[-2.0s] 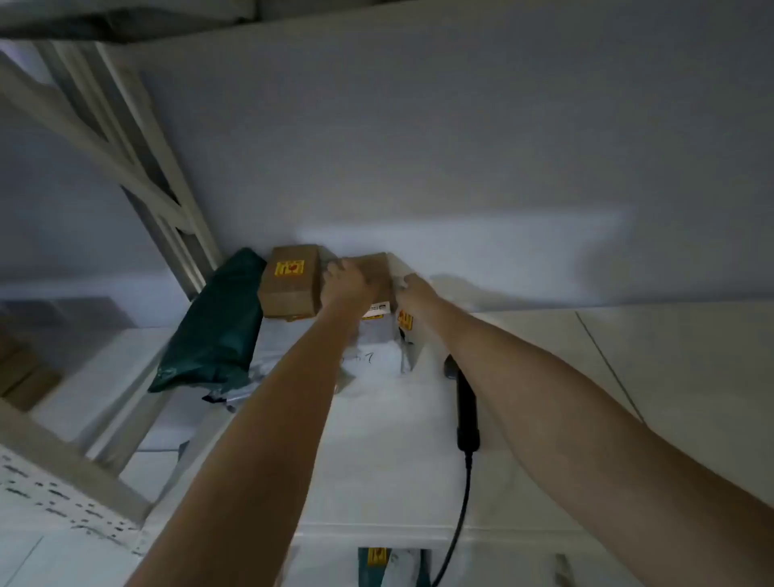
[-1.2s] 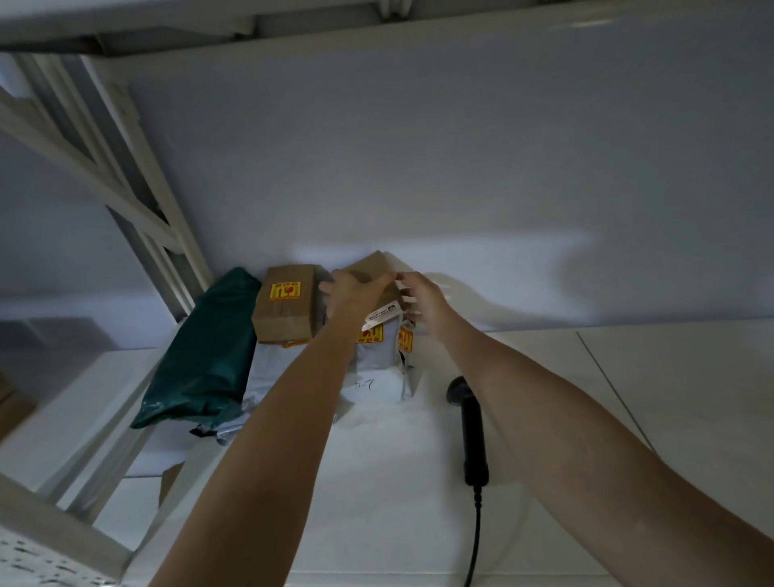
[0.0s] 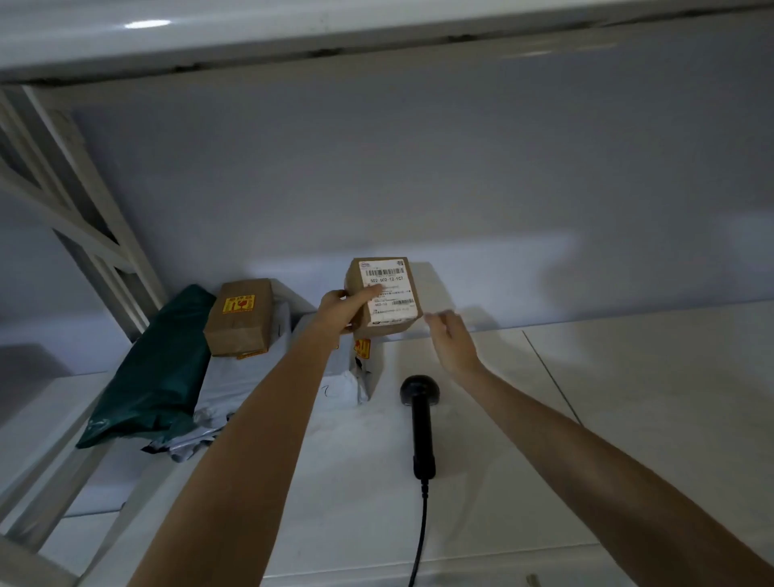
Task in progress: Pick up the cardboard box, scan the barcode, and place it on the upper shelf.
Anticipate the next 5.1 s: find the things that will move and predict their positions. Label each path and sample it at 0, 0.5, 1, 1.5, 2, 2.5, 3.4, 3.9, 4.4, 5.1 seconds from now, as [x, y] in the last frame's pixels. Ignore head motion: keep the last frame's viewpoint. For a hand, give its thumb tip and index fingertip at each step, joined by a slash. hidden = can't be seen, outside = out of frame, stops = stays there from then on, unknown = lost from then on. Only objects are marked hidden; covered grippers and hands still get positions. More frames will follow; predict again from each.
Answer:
taped cardboard box with white label: [382, 295] [375, 313] [371, 315] [371, 312] [358, 310] [351, 334] [208, 434] hidden hidden hidden
black corded barcode scanner: [421, 424] [427, 421] [420, 353] [418, 350] [440, 404] [430, 416] [425, 411] stops
left hand: [381, 290]/[366, 298] [373, 319]/[357, 312] [370, 321]/[349, 308] [371, 318]/[345, 301] [354, 307]/[341, 312] [341, 318]/[340, 339] [201, 439]/[201, 385] unknown
right hand: [421, 315]/[427, 323] [411, 403]/[413, 413] [405, 349]/[406, 353] [401, 346]/[406, 350] [423, 386]/[430, 400] [411, 393]/[419, 416] [239, 441]/[263, 373] unknown

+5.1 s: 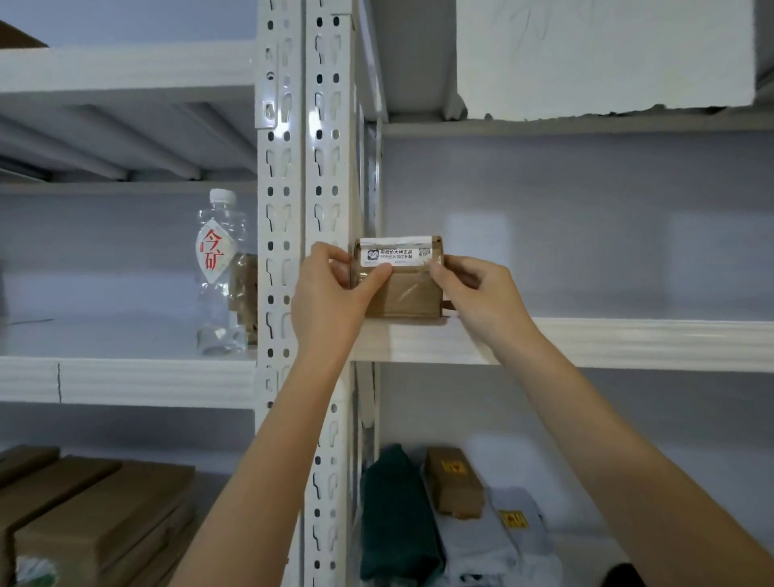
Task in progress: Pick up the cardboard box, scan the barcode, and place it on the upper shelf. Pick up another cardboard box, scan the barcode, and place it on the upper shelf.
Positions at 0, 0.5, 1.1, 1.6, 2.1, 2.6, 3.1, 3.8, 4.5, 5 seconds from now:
cardboard box with yellow fragile stickers: [453, 482] [453, 482] [453, 482] [456, 473] [468, 467] [508, 469] [551, 495] [592, 530] [619, 545] [617, 550]
black corded barcode scanner: [622, 576] [622, 576] [622, 576] [622, 576] [622, 576] [622, 576] [622, 576] [718, 586] outside outside
left hand: [389, 260]/[351, 259] [413, 335]/[397, 333] [471, 540]/[447, 530] [480, 490]/[441, 468] [467, 458]/[445, 468] [489, 451]/[481, 461] [545, 493]/[525, 479] [599, 540]/[575, 520] [633, 561]/[595, 529] [623, 556]/[587, 532]
right hand: [429, 260]/[420, 264] [498, 335]/[487, 322] [510, 555]/[509, 552] [485, 495]/[480, 498] [501, 477]/[499, 479] [520, 468]/[509, 470] [617, 538]/[629, 534] [696, 581]/outside outside [733, 586]/outside

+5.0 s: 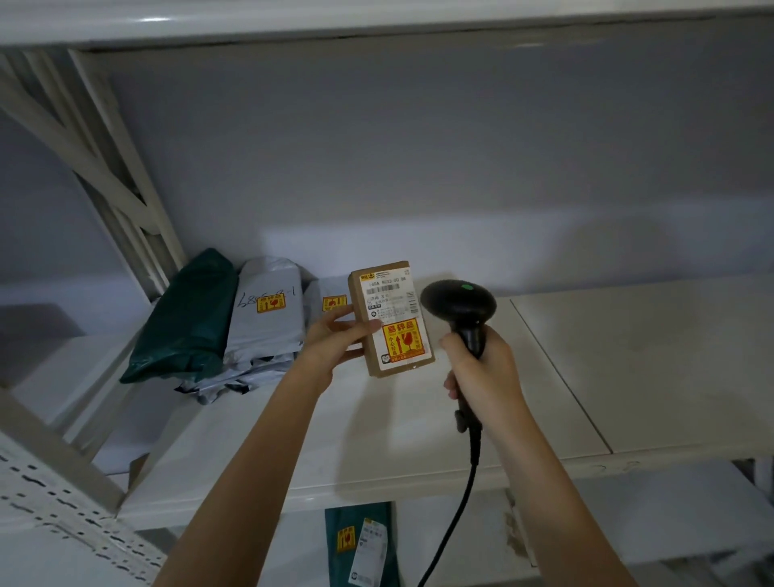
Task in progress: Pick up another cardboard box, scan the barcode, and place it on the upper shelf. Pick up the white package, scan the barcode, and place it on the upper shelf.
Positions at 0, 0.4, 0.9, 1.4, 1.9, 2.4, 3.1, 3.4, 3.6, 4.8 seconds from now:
cardboard box with yellow fragile stickers: [392, 318] [366, 335] [370, 358] [333, 358] [160, 449] hidden hidden outside outside hidden
black corded barcode scanner: [466, 347] [447, 377] [447, 387] stops
left hand: [378, 325]/[362, 307] [347, 331]/[335, 337] [347, 356]/[336, 363] [306, 337]/[306, 343] [151, 456]/[157, 382] unknown
right hand: [443, 339]/[444, 344] [430, 361]/[436, 368] [428, 367]/[445, 378] [354, 396]/[368, 314] [203, 451]/[233, 371] unknown

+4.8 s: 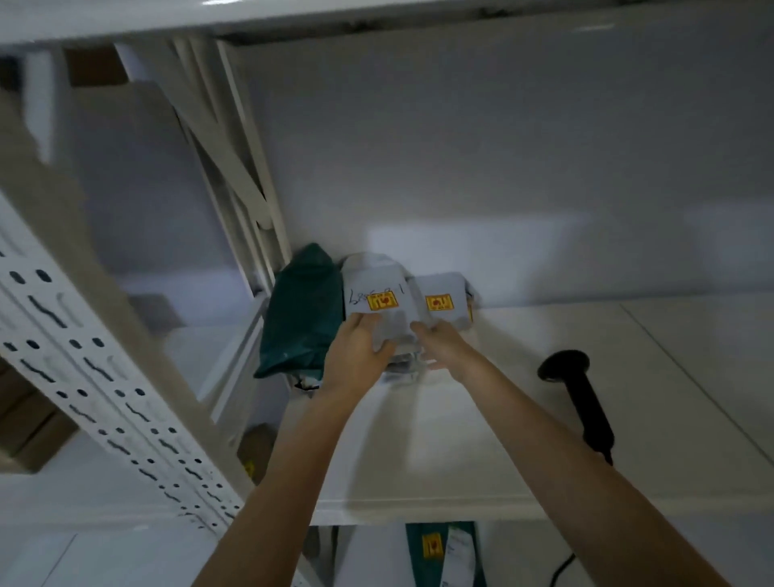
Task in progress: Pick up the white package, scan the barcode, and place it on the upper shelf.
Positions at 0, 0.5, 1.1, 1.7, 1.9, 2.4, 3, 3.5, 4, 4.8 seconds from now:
white plastic package with fragile stickers: [377, 303] [380, 283] [438, 267] [474, 282] [485, 286] [486, 285] [494, 295] [494, 299] [476, 315] [497, 347]
black corded barcode scanner: [583, 398] [583, 398] [583, 398] [583, 398] [583, 398] [595, 385] [562, 319] [567, 317] [560, 375] [556, 384]
left hand: [386, 338]/[377, 312] [408, 282]/[386, 273] [420, 251]/[402, 250] [456, 324]/[450, 318] [463, 326]/[459, 318] [469, 326]/[462, 315] [488, 333]/[475, 322] [487, 336]/[471, 325] [452, 323]/[430, 316] [456, 351]/[444, 349]
right hand: [413, 326]/[412, 338] [406, 309]/[414, 329] [449, 290]/[446, 274] [510, 304]/[501, 296] [556, 331]/[577, 326] [574, 383]/[576, 382] [545, 322]/[547, 321] [547, 319]/[552, 318] [544, 363]/[550, 371] [539, 393]/[533, 324]

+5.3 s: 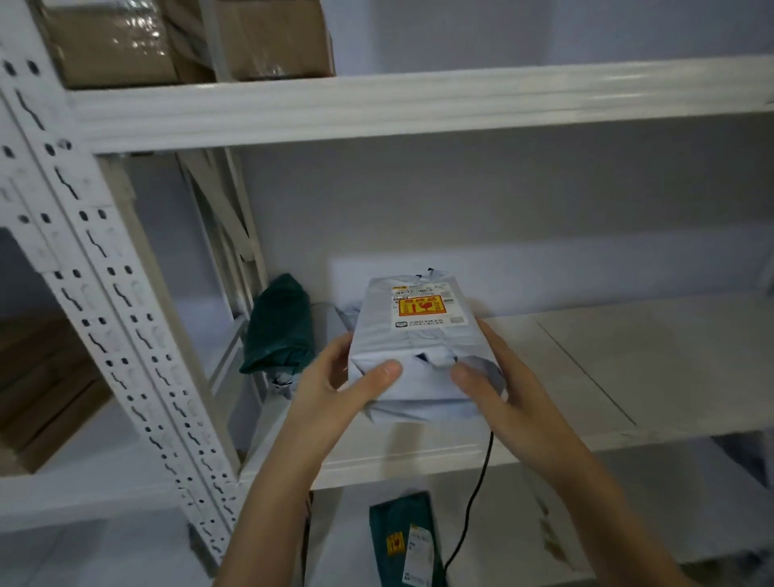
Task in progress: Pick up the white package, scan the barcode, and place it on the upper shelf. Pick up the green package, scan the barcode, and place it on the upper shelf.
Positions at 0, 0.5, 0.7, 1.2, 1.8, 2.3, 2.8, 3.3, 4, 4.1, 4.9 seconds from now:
white plastic package with fragile stickers: [423, 345] [539, 174] outside [455, 49] [448, 56] [453, 51] hidden hidden hidden hidden hidden
green plastic package: [278, 327] [278, 327] [278, 327] [278, 327] [278, 327] [278, 327] [278, 327] [282, 317] [287, 306] [297, 302] [347, 307]
left hand: [410, 367]/[383, 330] [485, 157]/[466, 127] outside [432, 0]/outside [426, 20]/[380, 15] [394, 196]/[393, 199] [326, 356]/[304, 337] [308, 330]/[270, 313] [304, 314]/[274, 302] [312, 308]/[292, 302] [331, 310]/[329, 311]
right hand: [449, 361]/[452, 310] [678, 126]/[620, 92] unknown

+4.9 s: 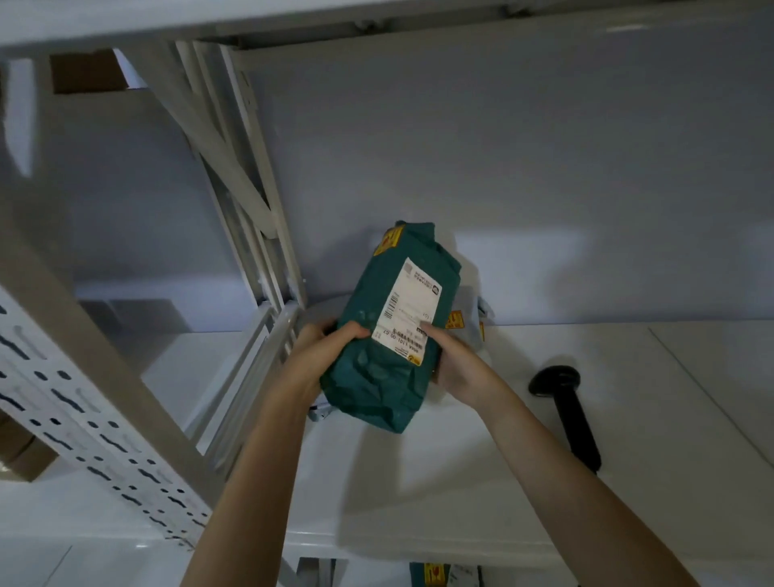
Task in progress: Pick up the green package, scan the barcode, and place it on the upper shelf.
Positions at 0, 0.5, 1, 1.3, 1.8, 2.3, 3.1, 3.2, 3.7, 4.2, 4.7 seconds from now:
green plastic package: [392, 324] [459, 336] [470, 341] [458, 324] [454, 297] [451, 296] [457, 300] [466, 310] [518, 351] hidden hidden
black corded barcode scanner: [570, 414] [570, 414] [569, 417] [582, 390] [540, 378] [533, 384] [563, 382] [558, 391] [554, 403] hidden hidden
left hand: [368, 328]/[366, 326] [423, 333]/[413, 326] [431, 333]/[421, 327] [424, 325]/[411, 318] [429, 306]/[411, 299] [425, 307]/[409, 299] [420, 302]/[407, 301] [417, 302]/[403, 304] [418, 320]/[400, 330] [507, 390]/[492, 381] unknown
right hand: [415, 326]/[406, 320] [494, 309]/[494, 299] [553, 414]/[559, 426] [554, 385]/[559, 380] [521, 382]/[529, 387] [514, 387]/[527, 397] [540, 361]/[552, 365] [539, 373]/[550, 378] [540, 372]/[572, 381] [584, 469]/[575, 381] unknown

